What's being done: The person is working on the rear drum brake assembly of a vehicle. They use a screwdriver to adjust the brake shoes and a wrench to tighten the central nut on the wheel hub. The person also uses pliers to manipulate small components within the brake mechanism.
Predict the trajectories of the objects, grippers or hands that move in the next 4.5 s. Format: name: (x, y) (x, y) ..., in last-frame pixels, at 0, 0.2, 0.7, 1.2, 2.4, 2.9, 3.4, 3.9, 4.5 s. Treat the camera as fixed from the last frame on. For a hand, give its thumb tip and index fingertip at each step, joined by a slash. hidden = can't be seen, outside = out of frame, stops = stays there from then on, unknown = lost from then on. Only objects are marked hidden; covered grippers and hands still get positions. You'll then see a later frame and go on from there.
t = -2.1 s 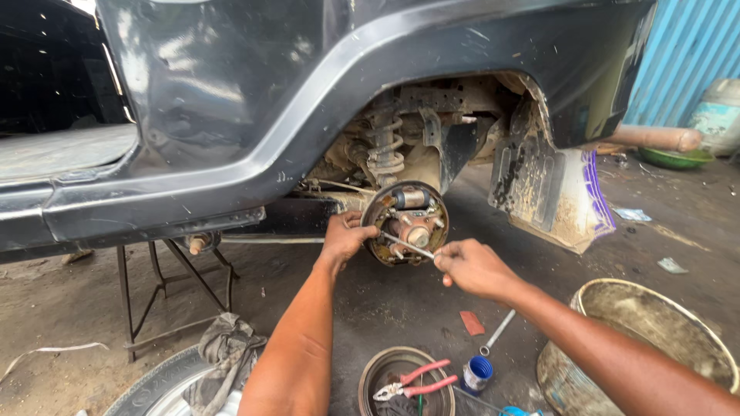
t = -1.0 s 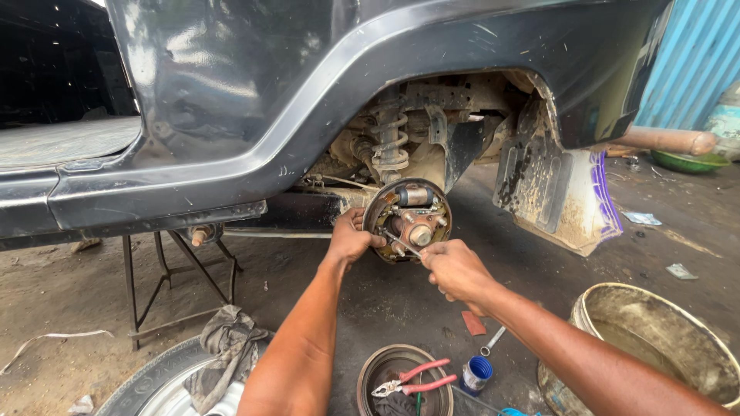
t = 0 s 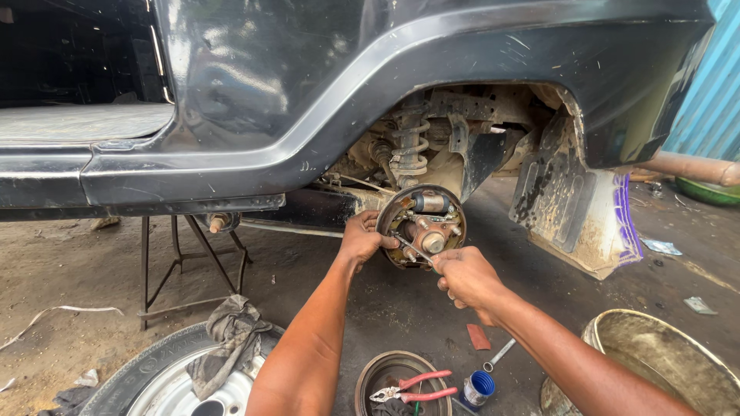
green-handled screwdriver: (428, 259) (427, 260) (430, 257) (431, 258) (434, 250) (427, 240) (408, 223) (404, 221) (403, 220)
left hand: (395, 244)/(386, 217) (395, 244)/(386, 217) (392, 242)/(386, 217) (391, 243)/(382, 214) (396, 235)/(388, 216) (397, 233)/(385, 215) (393, 229)/(386, 216) (388, 228)/(383, 217) (390, 234)/(386, 215)
right hand: (437, 264)/(431, 269) (434, 265)/(428, 268) (440, 263)/(433, 269) (441, 262)/(433, 267) (436, 262)/(442, 254) (417, 261)/(409, 250) (396, 237)/(403, 234) (395, 234)/(401, 231) (400, 233)/(403, 227)

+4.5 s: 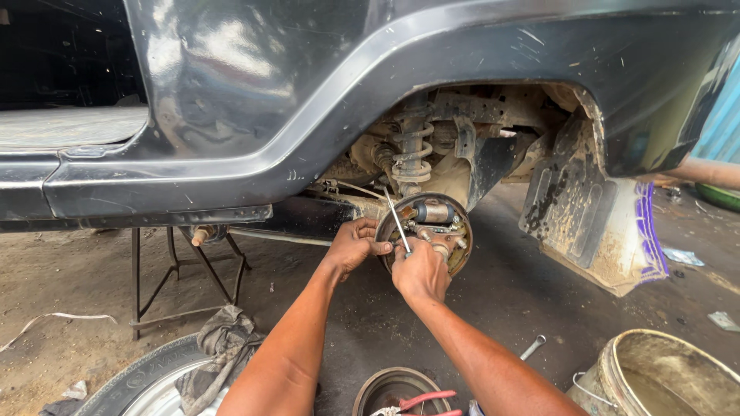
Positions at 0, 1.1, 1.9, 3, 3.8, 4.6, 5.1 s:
green-handled screwdriver: (402, 235) (401, 233) (441, 287) (420, 277) (428, 282) (426, 288) (432, 284)
right hand: (399, 248)/(403, 241) (397, 250)/(402, 245) (452, 302)/(453, 289) (425, 295)/(431, 284) (451, 315)/(438, 281) (439, 302)/(434, 274) (444, 306)/(438, 286)

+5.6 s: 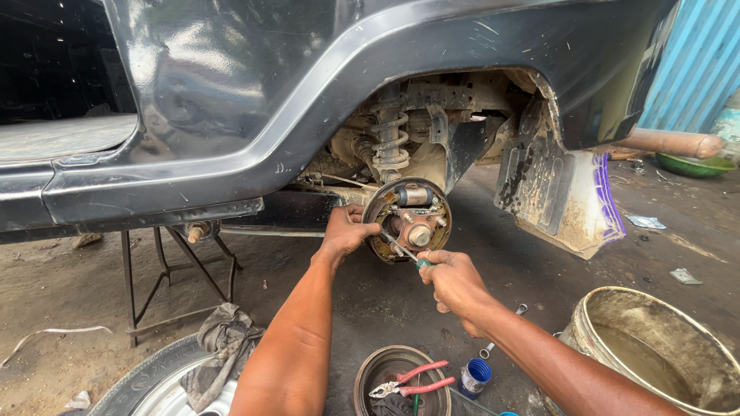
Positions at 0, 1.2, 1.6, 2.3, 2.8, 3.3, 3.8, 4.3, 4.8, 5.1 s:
green-handled screwdriver: (413, 257) (406, 254) (394, 258) (412, 252) (435, 266) (409, 355) (399, 362) (403, 358) (389, 362) (389, 362)
left hand: (377, 229)/(370, 214) (375, 227)/(372, 213) (374, 224)/(370, 216) (375, 226)/(369, 213) (377, 224)/(369, 212) (357, 269)/(343, 256) (376, 327)/(367, 325) (353, 346)/(345, 337) outside outside
right hand: (425, 275)/(420, 260) (412, 260)/(409, 260) (394, 271)/(398, 259) (417, 269)/(417, 247) (446, 279)/(445, 264) (426, 347)/(412, 340) (421, 350)/(415, 338) (410, 377)/(405, 367) (398, 376)/(405, 364) (394, 378)/(406, 360)

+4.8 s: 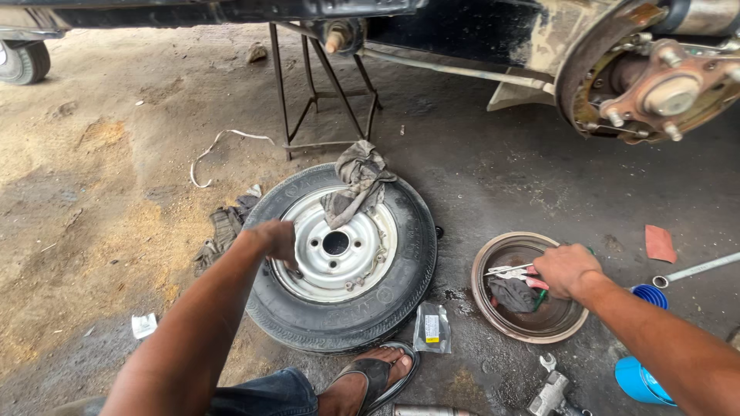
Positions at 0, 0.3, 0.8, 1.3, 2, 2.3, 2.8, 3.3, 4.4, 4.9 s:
green-handled screwdriver: (523, 267) (524, 267) (552, 270) stops
left hand: (294, 269)/(285, 256) (287, 283)/(287, 275) (433, 197)/(432, 189) (604, 134)/(592, 88) (581, 71)/(578, 54) (579, 73)/(579, 62) (583, 73)/(587, 49) (576, 78)/(582, 56) stops
right hand: (529, 285)/(541, 275) (525, 286)/(546, 272) (518, 230)/(517, 223) (628, 121)/(617, 139) (598, 90)/(618, 82) (586, 87)/(607, 86) (589, 78)/(612, 87) (595, 96)/(619, 97) (588, 96)/(610, 89) (577, 104)/(614, 73)

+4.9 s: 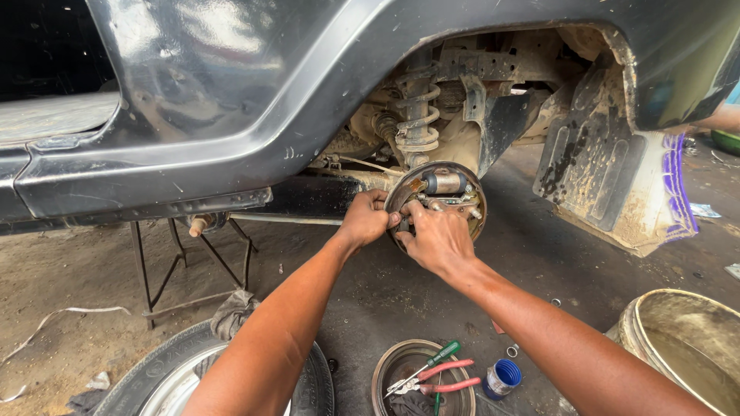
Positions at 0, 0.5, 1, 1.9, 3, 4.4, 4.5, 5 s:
green-handled screwdriver: (425, 366) (425, 366) (425, 366) (425, 366) (425, 366) (432, 373) (432, 367) (477, 252)
right hand: (399, 236)/(414, 213) (410, 228)/(413, 214) (413, 220)/(415, 215) (414, 222)/(411, 214) (413, 219)/(410, 214) (457, 373)/(450, 363) (453, 367)/(450, 359) (485, 266)/(480, 243)

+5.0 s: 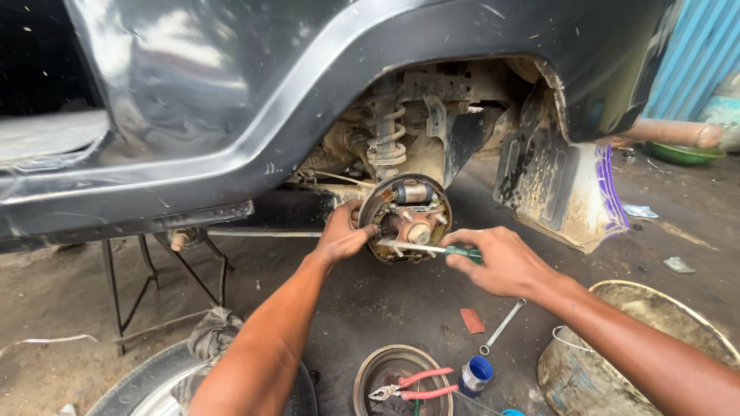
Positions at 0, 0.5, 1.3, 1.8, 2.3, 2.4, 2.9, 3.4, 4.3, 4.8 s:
green-handled screwdriver: (439, 250) (431, 254) (425, 261) (421, 259) (408, 259) (407, 256) (398, 254) (399, 259) (423, 316) (395, 380)
left hand: (374, 226)/(368, 205) (373, 229)/(365, 205) (373, 232)/(363, 210) (374, 231)/(365, 206) (377, 234)/(366, 205) (376, 236)/(366, 206) (375, 235)/(364, 209) (378, 239)/(367, 210) (362, 267)/(350, 241) (352, 348)/(355, 341)
right hand: (448, 262)/(444, 243) (441, 263)/(439, 246) (437, 270)/(438, 258) (431, 267)/(430, 251) (410, 264)/(415, 250) (416, 268)/(419, 255) (421, 284)/(420, 273) (424, 286)/(409, 254) (440, 322)/(429, 305) (424, 392)/(423, 380)

